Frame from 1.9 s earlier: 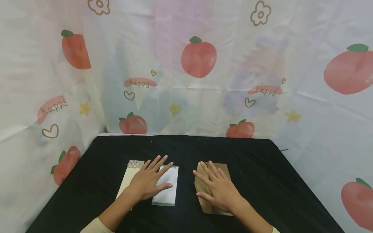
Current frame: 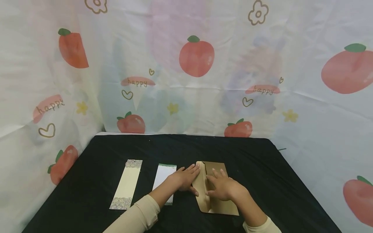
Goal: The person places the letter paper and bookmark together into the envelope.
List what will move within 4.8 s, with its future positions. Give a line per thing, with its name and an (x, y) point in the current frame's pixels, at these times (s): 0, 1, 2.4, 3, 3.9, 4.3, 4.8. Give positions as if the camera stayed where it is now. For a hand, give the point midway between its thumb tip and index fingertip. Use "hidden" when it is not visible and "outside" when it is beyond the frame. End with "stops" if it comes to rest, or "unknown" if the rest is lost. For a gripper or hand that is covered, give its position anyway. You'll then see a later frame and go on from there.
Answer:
brown kraft envelope: (214, 187) (214, 187) (210, 185) (209, 183) stops
left hand: (207, 181) (204, 183) (202, 182) (200, 182) (181, 181) (173, 179) (170, 180)

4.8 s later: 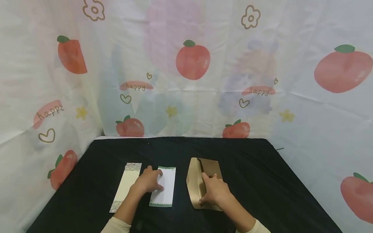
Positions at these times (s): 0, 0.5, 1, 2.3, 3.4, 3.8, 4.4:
white letter paper with green trim: (164, 186) (165, 186) (164, 183) (169, 176) (181, 175) (184, 174) (188, 176)
left hand: (169, 182) (171, 184) (170, 180) (175, 174) (186, 173) (189, 172) (192, 172)

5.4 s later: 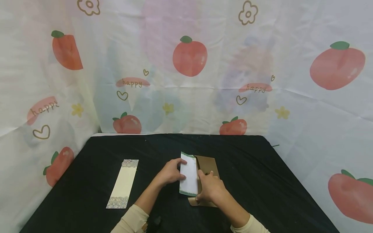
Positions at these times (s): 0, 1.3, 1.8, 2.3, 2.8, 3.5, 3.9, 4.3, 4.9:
white letter paper with green trim: (188, 174) (194, 176) (194, 175) (195, 176) stops
left hand: (192, 170) (196, 171) (196, 170) (196, 171) (196, 170) (200, 171) (201, 171) (201, 170) (195, 168)

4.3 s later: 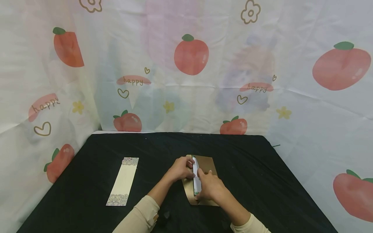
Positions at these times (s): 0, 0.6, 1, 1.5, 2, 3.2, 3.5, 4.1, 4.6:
left hand: (201, 169) (195, 167) (191, 167) (183, 169) (177, 168) (148, 168) (144, 168) (133, 172) (129, 172)

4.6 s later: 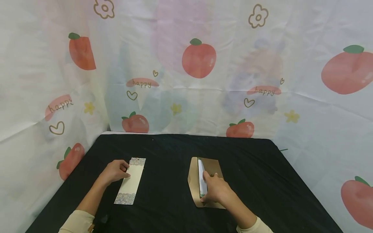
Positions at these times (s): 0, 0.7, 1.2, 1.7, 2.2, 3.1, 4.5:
cream bookmark with patterned ends: (131, 181) (131, 180) (132, 179) (133, 176) (136, 173) (144, 171) (155, 172)
left hand: (136, 172) (140, 177) (141, 176) (143, 172) (146, 169) (153, 167) (163, 168)

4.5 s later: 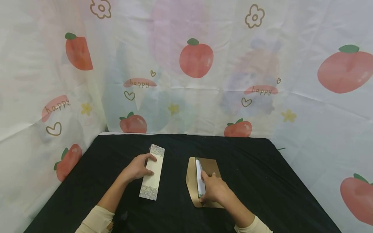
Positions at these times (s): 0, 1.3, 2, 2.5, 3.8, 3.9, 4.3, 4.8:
cream bookmark with patterned ends: (153, 172) (164, 173) (170, 175) (175, 176) (183, 179) stops
left hand: (161, 168) (172, 168) (179, 169) (183, 171) (190, 172) stops

